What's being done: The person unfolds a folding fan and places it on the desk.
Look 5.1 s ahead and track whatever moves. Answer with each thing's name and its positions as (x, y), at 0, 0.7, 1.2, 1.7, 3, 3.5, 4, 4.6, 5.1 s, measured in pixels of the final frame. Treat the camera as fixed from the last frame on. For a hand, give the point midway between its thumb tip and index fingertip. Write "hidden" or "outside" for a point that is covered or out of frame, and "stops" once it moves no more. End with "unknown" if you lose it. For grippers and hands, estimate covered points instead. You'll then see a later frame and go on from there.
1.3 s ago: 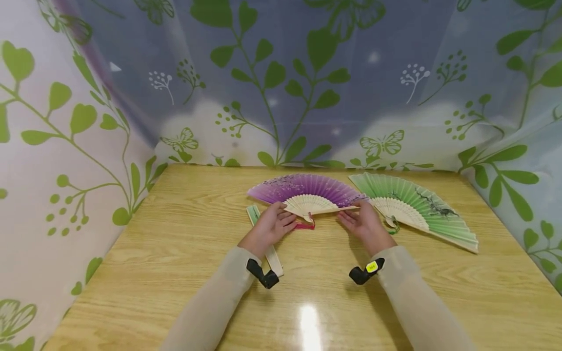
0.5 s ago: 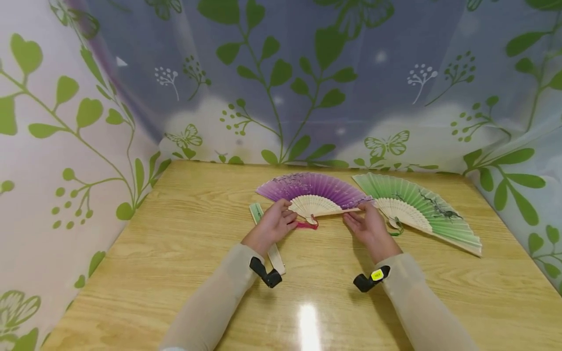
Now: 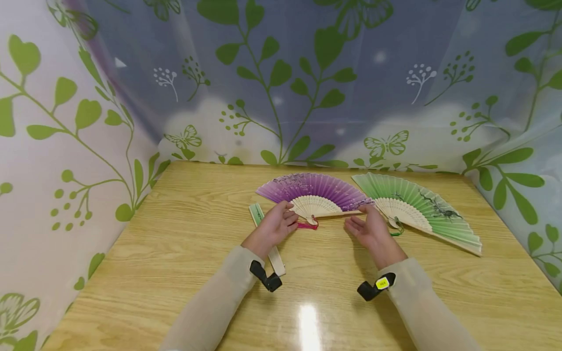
green folding fan without tassel: (272, 251) (272, 251) (272, 251) (272, 251) (266, 233) (276, 229) (287, 236) (293, 223) (295, 212)
left hand: (292, 203) (277, 194) (264, 194) (260, 207) (259, 220) (259, 218) (268, 220) (280, 193) (290, 199)
right hand: (359, 206) (331, 196) (297, 197) (276, 221) (273, 245) (283, 241) (295, 250) (294, 243) (292, 227)

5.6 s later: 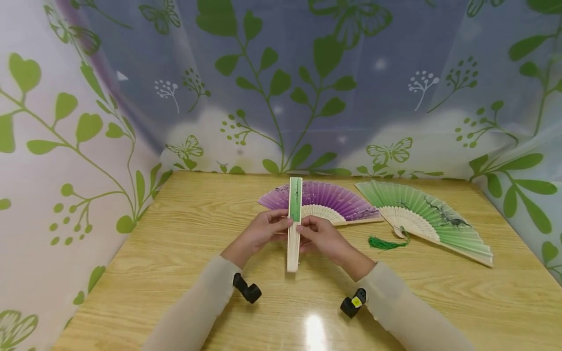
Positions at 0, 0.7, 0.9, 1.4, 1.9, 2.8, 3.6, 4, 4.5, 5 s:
green folding fan without tassel: (294, 223) (298, 219) (298, 219) (300, 213) (300, 205) (299, 193) (300, 190) (298, 186) stops
left hand: (293, 216) (295, 221) (295, 221) (293, 219) (290, 214) (282, 211) (277, 209) (274, 206) stops
right hand: (297, 225) (301, 220) (301, 220) (305, 218) (311, 214) (322, 208) (326, 206) stops

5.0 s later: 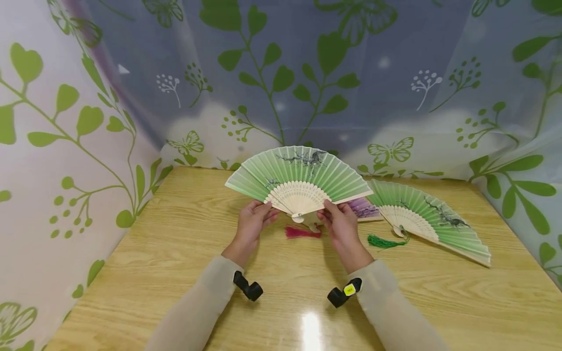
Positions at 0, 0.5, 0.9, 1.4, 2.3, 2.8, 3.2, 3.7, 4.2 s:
green folding fan without tassel: (298, 180) (298, 178) (298, 175) (287, 172) (228, 183) (213, 204) (211, 214) (215, 217) (214, 219)
left hand: (272, 202) (272, 200) (271, 201) (259, 196) (204, 199) (190, 222) (188, 227) (190, 232) (186, 229)
right hand: (327, 202) (328, 201) (329, 200) (319, 200) (262, 213) (248, 226) (247, 236) stops

